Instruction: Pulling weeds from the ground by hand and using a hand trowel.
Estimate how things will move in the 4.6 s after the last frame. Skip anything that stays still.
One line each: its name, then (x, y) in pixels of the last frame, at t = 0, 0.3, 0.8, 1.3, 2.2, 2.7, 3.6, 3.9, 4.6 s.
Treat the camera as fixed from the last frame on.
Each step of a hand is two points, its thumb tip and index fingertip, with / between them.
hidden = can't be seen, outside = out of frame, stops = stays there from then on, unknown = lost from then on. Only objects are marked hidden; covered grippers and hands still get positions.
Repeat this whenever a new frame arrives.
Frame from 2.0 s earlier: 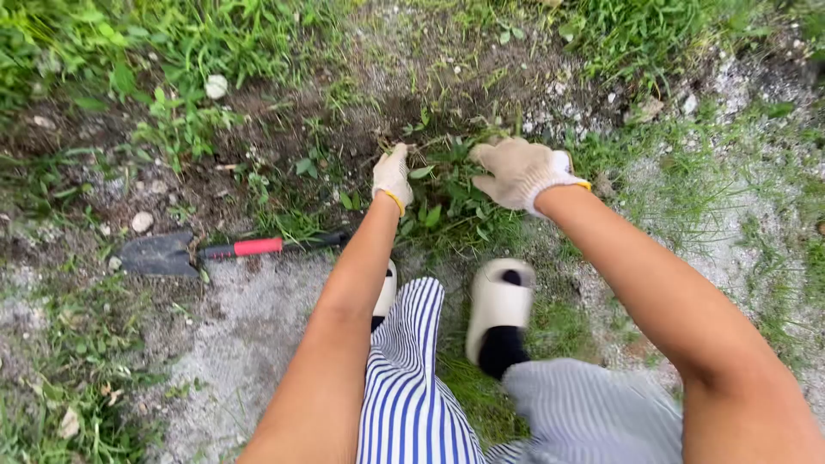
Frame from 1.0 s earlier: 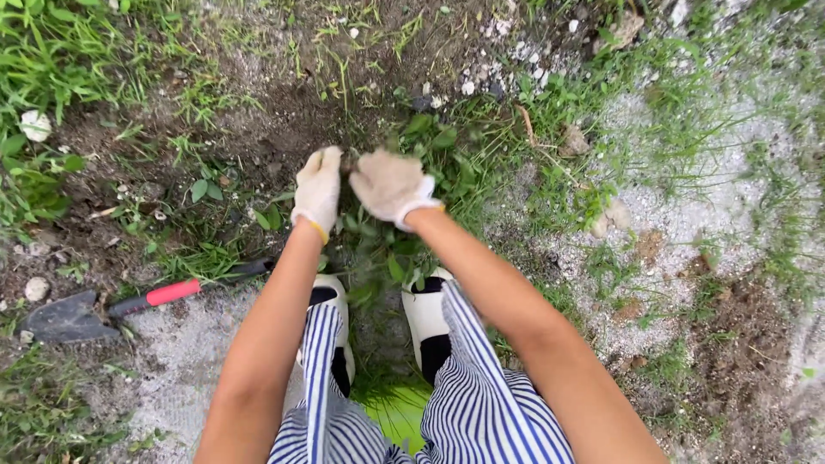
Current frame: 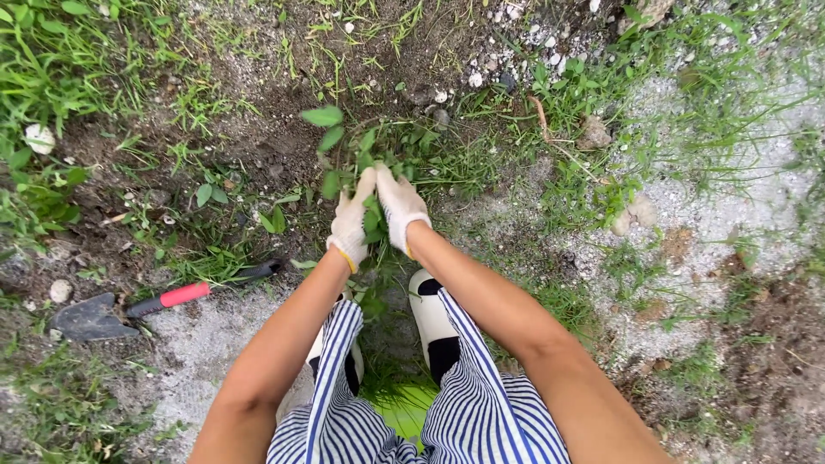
bundle of leafy weeds: (370, 180) (316, 130) (91, 214) outside outside stops
left hand: (370, 176)/(355, 183) (285, 136)/(309, 111) outside outside outside outside (227, 239)/(222, 211) (191, 265)/(195, 236) outside
right hand: (379, 166)/(396, 173) (328, 111)/(326, 109) outside outside outside outside/(39, 295) (380, 223)/(371, 219) (311, 218)/(327, 186) (73, 351)/(125, 310)

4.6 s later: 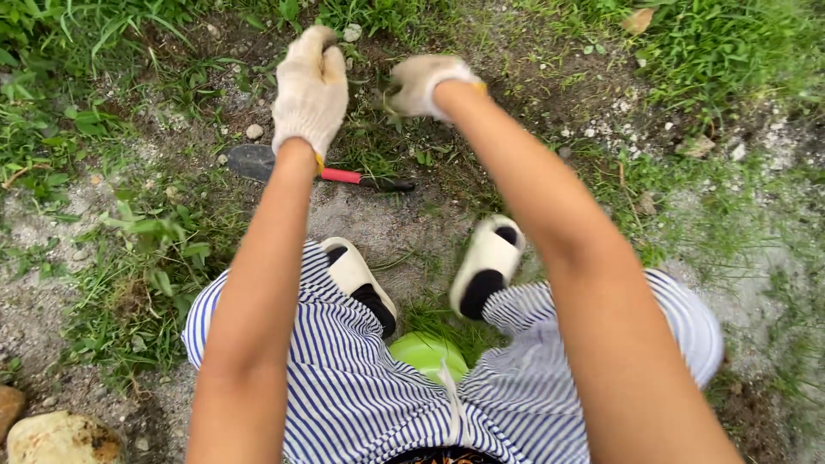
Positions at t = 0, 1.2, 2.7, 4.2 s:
small handful of leafy weed sprigs: hidden (394, 159) (400, 134) hidden
left hand: (325, 49)/(332, 37) (362, 157)/(362, 135) (395, 121)/(382, 110) (66, 284)/(57, 280)
right hand: (391, 107)/(405, 112) (426, 157)/(420, 154) (493, 163)/(502, 153) (113, 168)/(143, 149)

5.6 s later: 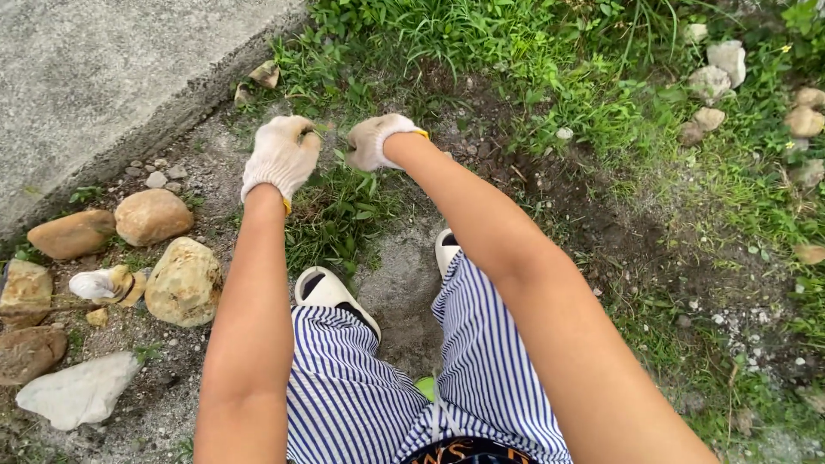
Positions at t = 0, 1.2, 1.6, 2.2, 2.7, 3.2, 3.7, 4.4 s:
left hand: (313, 132)/(313, 127) (467, 95)/(462, 96) (462, 61)/(459, 58) (463, 55)/(462, 47) (462, 49)/(461, 39) (458, 61)/(459, 50) (460, 59)/(462, 46) (461, 56)/(468, 41)
right hand: (349, 159)/(365, 157) (491, 110)/(492, 110) (468, 58)/(485, 32) (459, 62)/(463, 70) (470, 56)/(472, 67) (471, 64)/(475, 72) (465, 65)/(475, 72) (490, 63)/(495, 58)

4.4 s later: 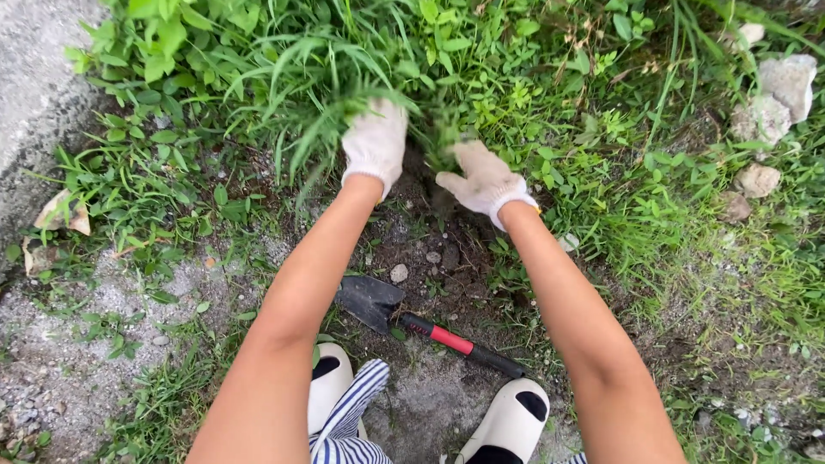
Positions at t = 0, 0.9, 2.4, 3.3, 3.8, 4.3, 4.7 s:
clump of long grass blades: (316, 90) (316, 90) (316, 90) (316, 90) (319, 89) (321, 96) (389, 201)
left hand: (389, 136)/(395, 106) (382, 209)/(372, 208) (459, 106)/(458, 95) (396, 107)/(384, 95) (341, 120)/(329, 109) (349, 136)/(341, 136) (378, 199)/(371, 199)
right hand: (440, 179)/(447, 156) (468, 167)/(483, 127) (493, 168)/(515, 132) (497, 168)/(517, 131) (499, 168)/(519, 133) stops

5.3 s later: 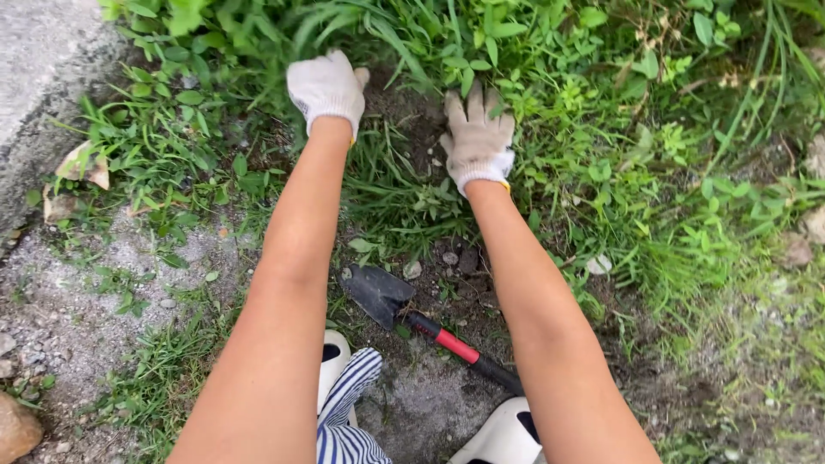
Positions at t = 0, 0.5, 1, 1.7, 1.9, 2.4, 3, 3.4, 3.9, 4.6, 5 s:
left hand: (362, 74)/(328, 64) (374, 92)/(363, 104) (396, 129)/(368, 160) (335, 57)/(326, 90) (342, 71)/(333, 103) (249, 40)/(199, 33) (274, 62)/(288, 95) (262, 59)/(256, 81) (452, 61)/(446, 31) (452, 39)/(450, 69) (440, 142)/(410, 125)
right hand: (443, 142)/(452, 92) (446, 142)/(450, 94) (447, 133)/(462, 83) (442, 133)/(471, 91) (445, 133)/(471, 89) (447, 132)/(474, 87) (447, 130)/(475, 84) (444, 135)/(471, 88) (453, 134)/(474, 81) (450, 136)/(473, 88) (467, 127)/(494, 80)

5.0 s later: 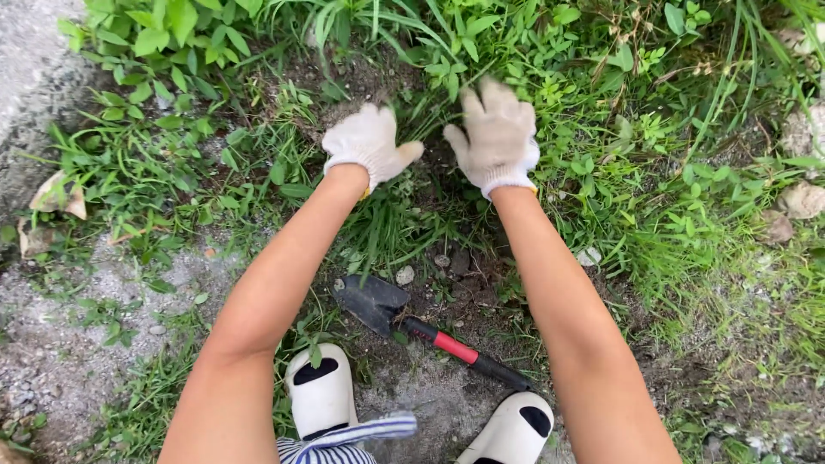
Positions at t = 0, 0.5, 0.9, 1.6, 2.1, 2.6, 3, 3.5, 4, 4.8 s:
left hand: (421, 153)/(389, 137) (444, 29)/(466, 29) (424, 59)/(449, 43) (419, 69)/(410, 103) (517, 77)/(474, 25) (506, 18)/(495, 39) (494, 32)/(482, 53) (443, 79)/(445, 85) (416, 186)/(377, 157) (476, 187)/(475, 142)
right hand: (447, 135)/(470, 86) (453, 139)/(510, 89) (453, 147)/(510, 90) (450, 140)/(510, 84) (475, 172)/(537, 113) (473, 168)/(538, 109) (473, 170)/(537, 112) (481, 165)/(540, 113) (487, 102)/(519, 110) (525, 186)/(559, 132)

